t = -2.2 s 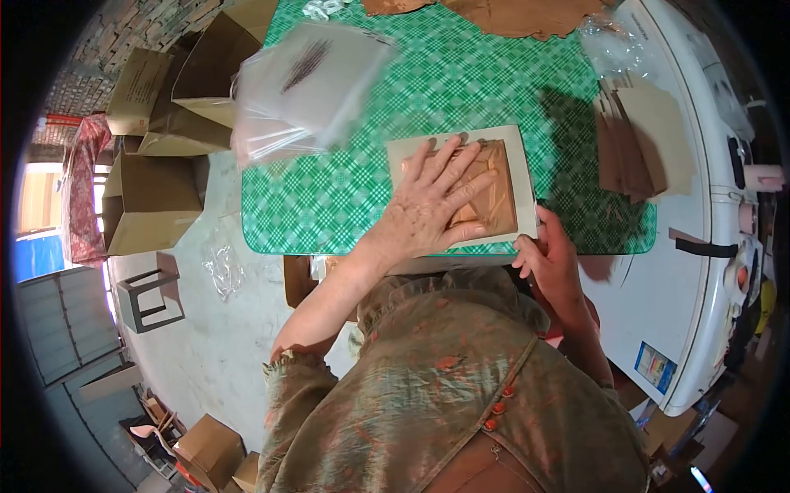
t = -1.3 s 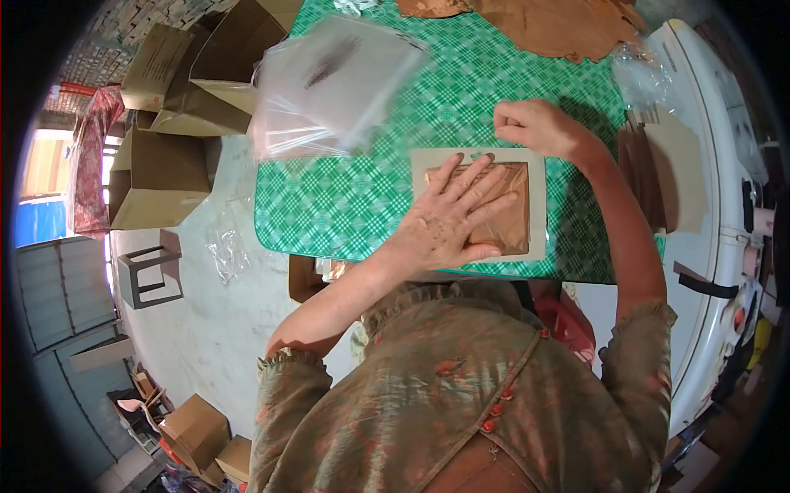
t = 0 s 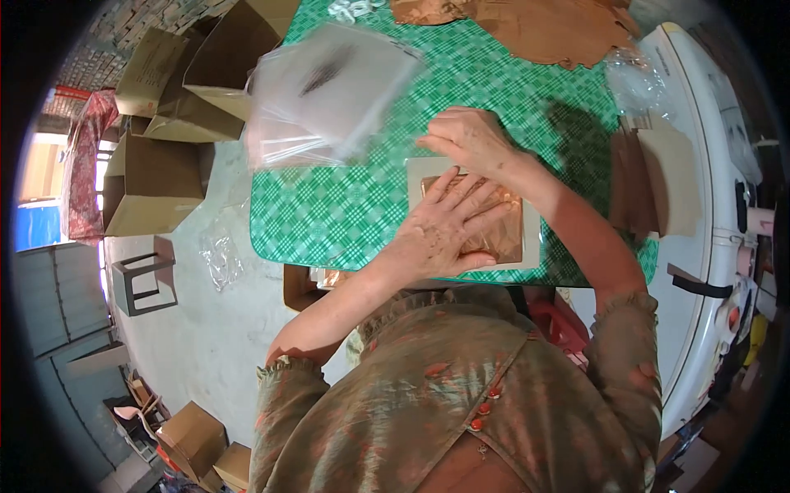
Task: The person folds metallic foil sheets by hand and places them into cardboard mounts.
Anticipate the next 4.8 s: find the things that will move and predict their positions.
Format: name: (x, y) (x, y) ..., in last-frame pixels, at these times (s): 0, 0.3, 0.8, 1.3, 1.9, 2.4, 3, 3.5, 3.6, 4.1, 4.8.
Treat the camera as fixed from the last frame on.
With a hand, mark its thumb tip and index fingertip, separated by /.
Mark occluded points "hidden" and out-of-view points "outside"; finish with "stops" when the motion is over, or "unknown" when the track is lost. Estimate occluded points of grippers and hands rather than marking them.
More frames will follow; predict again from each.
folded copper foil on card in clear sleeve: (474, 214) (476, 213) (476, 214) (478, 215) (483, 225) (476, 259) (470, 256) (468, 260) (469, 259) (465, 261) (463, 249)
left hand: (494, 263)/(510, 204) (495, 264)/(511, 205) (494, 263)/(510, 204) (495, 262)/(509, 206) (492, 268)/(513, 215) (483, 311)/(495, 250) (416, 304)/(402, 272) (416, 303)/(408, 281) (414, 302)/(410, 281) (412, 303)/(423, 292) (421, 307)/(424, 295)
right hand: (424, 141)/(442, 137) (490, 128)/(503, 130) (515, 136)/(520, 134) (518, 127)/(528, 137) (544, 154)/(552, 140) (536, 305)/(540, 297) (508, 309)/(508, 286) (507, 310)/(501, 295) (508, 310)/(501, 298) (510, 307)/(497, 310) (514, 302)/(510, 295)

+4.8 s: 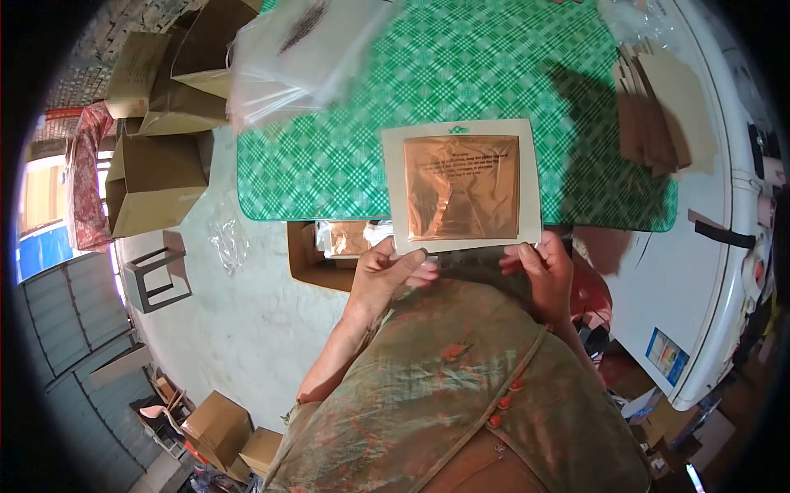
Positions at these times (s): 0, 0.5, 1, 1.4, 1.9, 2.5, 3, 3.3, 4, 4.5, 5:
folded copper foil on card in clear sleeve: (462, 186) (459, 153) (456, 131) (459, 125) (459, 126) (458, 123) (463, 121) (464, 121) (462, 125) stops
left hand: (419, 253)/(423, 242) (416, 218)/(428, 254) (466, 207)/(474, 179) (484, 187)/(491, 162) (495, 191)/(505, 153) (492, 184)/(498, 147) (502, 184)/(522, 137) (500, 172)/(515, 119) unknown
right hand: (524, 244)/(519, 237) (525, 207)/(532, 212) (483, 231)/(483, 207) (496, 222)/(488, 204) (497, 221)/(486, 203) (494, 226)/(487, 203) (514, 221)/(510, 202) (515, 205)/(531, 168) (536, 208)/(545, 180) (517, 215)/(521, 185) (509, 216)/(513, 182)

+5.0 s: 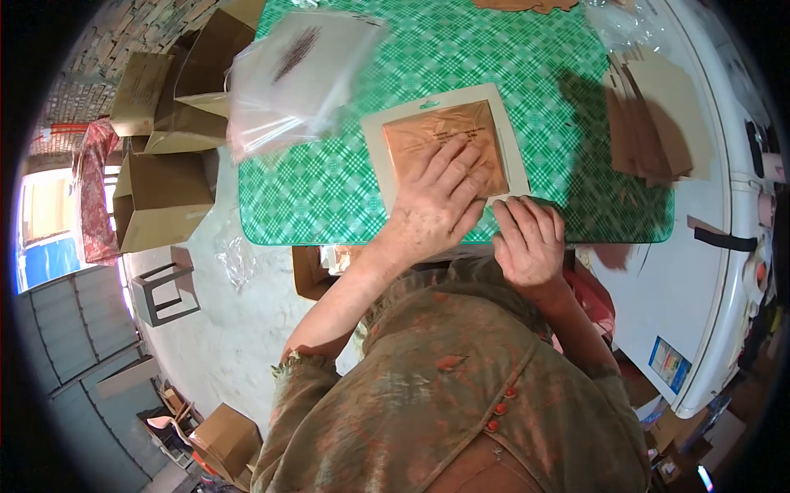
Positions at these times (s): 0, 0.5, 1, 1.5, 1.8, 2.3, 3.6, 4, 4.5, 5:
folded copper foil on card in clear sleeve: (444, 149) (445, 149) (445, 148) (449, 149) (451, 145) (452, 149) (454, 159) (450, 161) (447, 175) (447, 173)
left hand: (480, 205)/(487, 167) (491, 199)/(501, 162) (495, 201)/(498, 156) (482, 198)/(489, 146) (483, 196)/(492, 145) unknown
right hand: (498, 237)/(501, 204) (504, 235)/(504, 207) (503, 236)/(504, 206) (520, 247)/(518, 227) (542, 234)/(536, 209) (536, 225)/(536, 219) (539, 276)/(547, 240) (536, 251)/(527, 221) (522, 238)/(526, 230) (515, 220)/(526, 221)

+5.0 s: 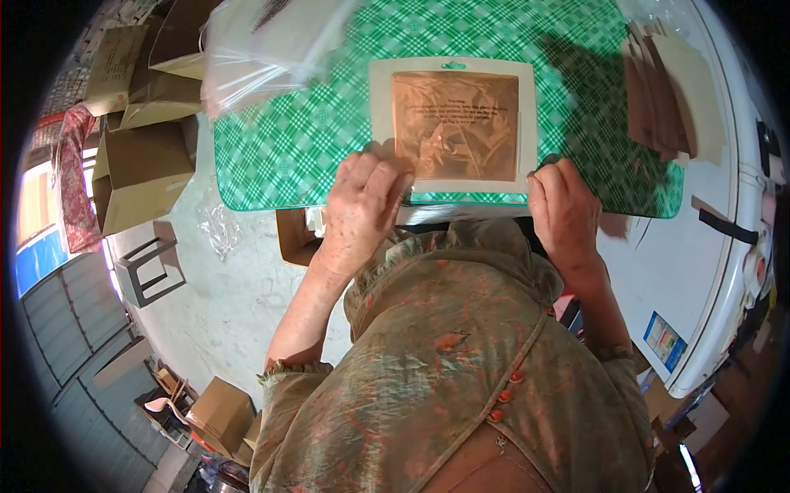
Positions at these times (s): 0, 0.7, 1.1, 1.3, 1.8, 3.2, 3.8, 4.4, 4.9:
folded copper foil on card in clear sleeve: (454, 126) (455, 124) (435, 146) (429, 148) (415, 153) (284, 230) hidden hidden hidden
copper foil letter A balloon: hidden hidden hidden hidden hidden outside outside (480, 40) (463, 48)
left hand: (404, 180)/(398, 174) (372, 181)/(374, 151) (374, 218)/(366, 199) (376, 217)/(371, 213) (391, 225)/(403, 225) (287, 253)/(297, 258) (248, 232)/(254, 231) (424, 112)/(411, 47) (431, 55)/(431, 24)
right hand: (529, 182)/(542, 183) (540, 177)/(538, 161) (534, 178)/(537, 163) (529, 177)/(529, 166) (477, 259)/(488, 243) outside (478, 29)/(492, 25) (458, 193)/(469, 172) outside/(392, 7)

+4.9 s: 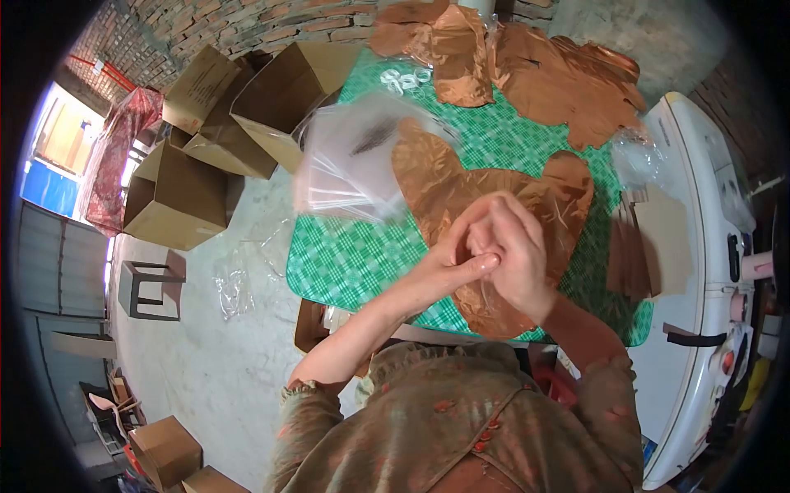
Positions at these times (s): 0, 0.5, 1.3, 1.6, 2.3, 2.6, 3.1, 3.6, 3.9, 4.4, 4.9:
left hand: (490, 251)/(489, 217) (289, 184)/(299, 202) (268, 136)/(276, 115) (421, 105)/(436, 98) (592, 388)/(610, 382) (594, 372)/(616, 365) (587, 306)/(621, 282) (379, 19)/outside (449, 73)/(447, 60) (466, 88)/(462, 90) (452, 81)/(451, 86)
right hand: (497, 202)/(477, 214) (437, 200)/(399, 195) (478, 103)/(479, 86) (481, 104)/(479, 87) (492, 108)/(485, 98) (497, 98)/(492, 92) (492, 109)/(489, 94) (487, 102)/(484, 92) (489, 99)/(488, 96) (485, 91)/(491, 89) (486, 90)/(493, 83)

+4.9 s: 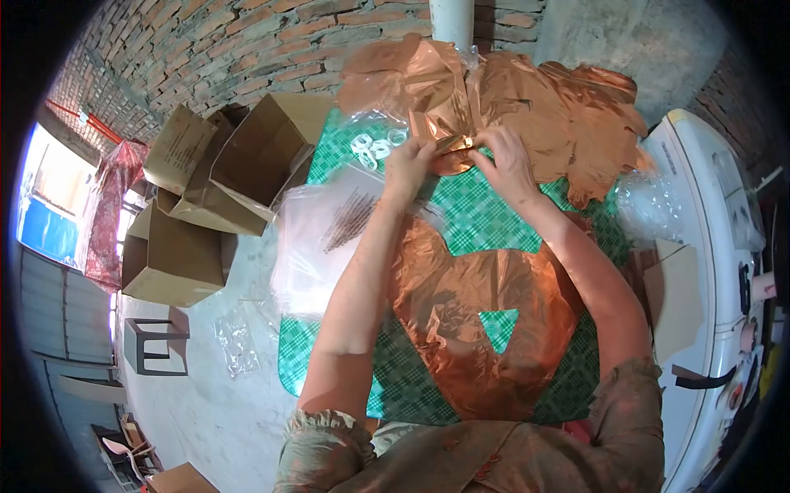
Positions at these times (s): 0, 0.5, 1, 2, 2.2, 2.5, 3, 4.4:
narrow copper foil balloon: (441, 101) (441, 100) (440, 101) (439, 97) (439, 96) (440, 97) (441, 91) (226, 43)
left hand: (431, 144)/(430, 148) (430, 144)/(429, 150) (431, 146)/(432, 149) (436, 156)/(433, 154) (435, 155)/(433, 154) (435, 156)/(432, 154) (433, 138)/(426, 132) unknown
right hand: (471, 154)/(478, 145) (471, 165)/(471, 160) (465, 153)/(472, 154) (458, 139)/(465, 123) (457, 140)/(461, 122) (452, 139)/(456, 134) (455, 162)/(458, 157) (424, 146)/(436, 134)

